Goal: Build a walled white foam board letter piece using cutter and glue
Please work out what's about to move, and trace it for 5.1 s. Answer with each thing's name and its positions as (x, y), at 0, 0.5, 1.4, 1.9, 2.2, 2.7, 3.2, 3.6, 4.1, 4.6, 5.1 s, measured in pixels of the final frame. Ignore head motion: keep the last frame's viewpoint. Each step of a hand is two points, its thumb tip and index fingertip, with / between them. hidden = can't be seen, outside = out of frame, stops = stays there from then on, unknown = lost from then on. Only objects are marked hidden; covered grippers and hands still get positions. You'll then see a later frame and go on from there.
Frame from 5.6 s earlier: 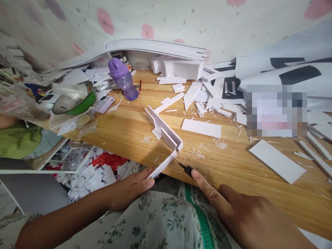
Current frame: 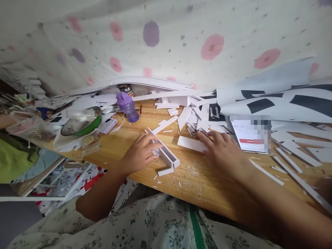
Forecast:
black utility knife: (200, 136) (197, 130) stops
walled white foam board letter piece: (162, 147) (164, 145) (160, 143) (159, 126) stops
small white foam board rectangle: (166, 172) (166, 172) (166, 172) (195, 137) (198, 141) (198, 147) (199, 142) (194, 137) (194, 138) (199, 142) (199, 137)
left hand: (156, 153)/(161, 146) (164, 148)/(165, 151) (155, 139)/(161, 141) (200, 139)/(199, 133) (202, 140)/(199, 136) (211, 152)/(200, 150) (201, 147)/(202, 138) (193, 138)/(190, 133) (192, 138)/(196, 134) (189, 136)/(196, 133) (193, 138)/(199, 132)
right hand: (205, 148)/(197, 132) (184, 162)/(179, 167) (172, 174)/(169, 174) (199, 139)/(199, 138) (215, 130)/(209, 117) (200, 140)/(198, 143) (205, 138)/(201, 133) (196, 140)/(198, 140) (198, 141)/(196, 138) (209, 140)/(203, 133) (207, 136)/(203, 127)

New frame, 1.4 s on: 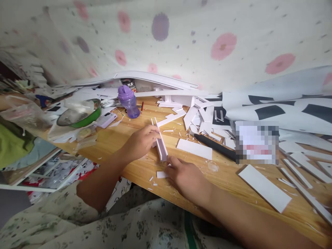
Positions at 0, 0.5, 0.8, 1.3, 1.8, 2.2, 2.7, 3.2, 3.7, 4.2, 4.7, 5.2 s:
walled white foam board letter piece: (160, 142) (157, 127) stops
small white foam board rectangle: (162, 175) (199, 139) (202, 143) (201, 150) (204, 145) (198, 139) (198, 140) (204, 144) (204, 139) (204, 141) (204, 143) (205, 144)
left hand: (155, 138)/(161, 140) (205, 142)/(204, 136) (208, 143)/(204, 138) (217, 157)/(203, 154) (207, 150)/(208, 140) (198, 140)/(195, 134) (197, 140)/(202, 136) (195, 137)/(201, 135) (198, 140)/(205, 134) (197, 140)/(207, 135) (200, 150)/(208, 136) (201, 151)/(205, 145)
right hand: (170, 176)/(167, 177) (204, 142)/(204, 140) (224, 133)/(218, 118) (205, 143)/(204, 147) (212, 140)/(207, 135) (201, 143)/(203, 143) (202, 144)/(202, 140) (215, 144)/(211, 135) (213, 139)/(210, 128) (215, 139)/(212, 132) (212, 141)/(211, 128) (214, 140)/(214, 128)

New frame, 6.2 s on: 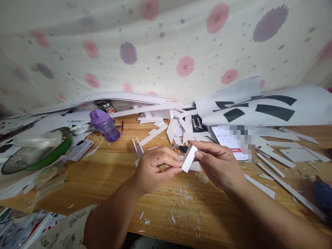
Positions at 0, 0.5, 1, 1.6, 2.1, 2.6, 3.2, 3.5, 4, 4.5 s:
black utility knife: (183, 149) (183, 149) (183, 149) (191, 144) (186, 163) (186, 163) (187, 164) (188, 163) (189, 162) (191, 159)
small white foam board rectangle: (189, 159) (183, 159) (183, 160) (167, 147) (164, 147) (166, 148) (170, 154) (171, 157) (175, 161) (177, 164)
left hand: (181, 169)/(183, 170) (184, 162)/(180, 161) (185, 164)/(177, 166) (168, 144)/(167, 147) (164, 142)/(166, 142) (166, 144)/(167, 146) (169, 149)/(171, 154) (170, 151)/(172, 157) (172, 155)/(174, 160) (175, 159)/(180, 161)
right hand: (195, 153)/(193, 143) (186, 163)/(182, 150) (185, 159)/(187, 162) (192, 147)/(189, 144) (184, 171)/(179, 156) (183, 170)/(180, 157) (185, 175)/(181, 158) (186, 175)/(182, 158) (188, 173)/(181, 155) (189, 168)/(183, 154)

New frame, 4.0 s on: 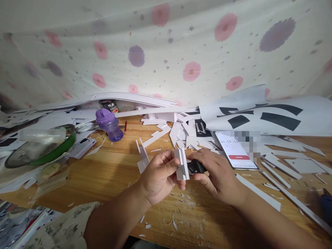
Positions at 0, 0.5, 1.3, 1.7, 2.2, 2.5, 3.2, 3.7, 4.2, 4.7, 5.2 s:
black utility knife: (196, 167) (197, 164) (206, 144) (198, 159) (200, 165) (204, 168) (198, 181) (204, 169) (211, 188) (211, 171) (202, 174)
small white foam board rectangle: (182, 165) (184, 168) (184, 171) (183, 169) (179, 161) (184, 159) (186, 174) (183, 171) (186, 173) (187, 168) (190, 169)
left hand: (180, 159)/(180, 164) (182, 163)/(186, 165) (185, 166)/(183, 168) (185, 162)/(182, 165) (181, 157)/(179, 160) (187, 161)/(182, 164) (187, 169)/(188, 165) (179, 151)/(182, 163) (187, 166)/(186, 179) (184, 164)/(187, 170) (190, 168)/(192, 170)
right hand: (194, 178)/(187, 159) (195, 173)/(188, 158) (203, 147)/(198, 142) (197, 165)/(190, 157) (182, 174)/(189, 170) (186, 169)/(191, 167) (193, 186)/(192, 185) (187, 178)/(194, 177) (200, 171)/(196, 170) (203, 163)/(201, 165) (202, 163)/(199, 166)

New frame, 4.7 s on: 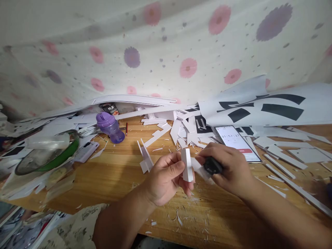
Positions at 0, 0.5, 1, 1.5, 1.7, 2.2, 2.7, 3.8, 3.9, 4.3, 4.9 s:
black utility knife: (211, 166) (203, 169) (203, 164) (211, 149) (204, 166) (205, 163) (211, 149) (213, 160) (213, 158) (212, 166) (218, 165)
small white foam board rectangle: (187, 165) (190, 165) (192, 171) (194, 174) (192, 170) (194, 175) (184, 161) (193, 167) (188, 163) (185, 162) (191, 170)
left hand: (183, 160)/(187, 167) (189, 164)/(192, 166) (193, 168)/(192, 170) (193, 171)/(194, 176) (190, 166)/(191, 169) (194, 171)/(195, 172) (183, 159)/(185, 166) (195, 165)/(194, 168) (192, 161)/(190, 162) (187, 163)/(187, 161) (194, 164)/(189, 157)
right hand: (203, 158)/(201, 160) (203, 158)/(200, 162) (204, 156)/(200, 158) (209, 149)/(205, 150) (204, 157)/(200, 159) (205, 155)/(203, 158) (198, 148)/(202, 154) (195, 159)/(192, 153) (198, 155)/(192, 147) (189, 167)/(195, 166) (201, 160)/(193, 156)

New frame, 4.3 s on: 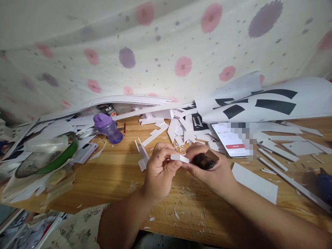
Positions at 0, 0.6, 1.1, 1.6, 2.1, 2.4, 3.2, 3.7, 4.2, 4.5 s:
black utility knife: (204, 161) (209, 160) (214, 155) (195, 159) (193, 158) (194, 156) (196, 147) (220, 167) hidden hidden
small white foam board rectangle: (179, 158) (185, 166) (185, 166) (180, 160) (181, 165) (182, 167) (184, 169) (176, 164) (172, 201) (173, 204)
left hand: (181, 160)/(181, 158) (188, 160)/(184, 154) (185, 161)/(183, 155) (182, 156)/(177, 145) (183, 158)/(177, 152) (182, 158)/(178, 152) (183, 161)/(179, 155) (176, 160)/(173, 147) (172, 195)/(165, 190) (176, 196)/(167, 192)
right hand: (184, 163)/(189, 162) (195, 156)/(186, 153) (190, 156)/(191, 157) (193, 155)/(190, 154) (192, 154)/(190, 154) (193, 155)/(190, 153) (195, 149)/(193, 147) (181, 168)/(182, 162) (177, 195)/(165, 188) (174, 200)/(167, 194)

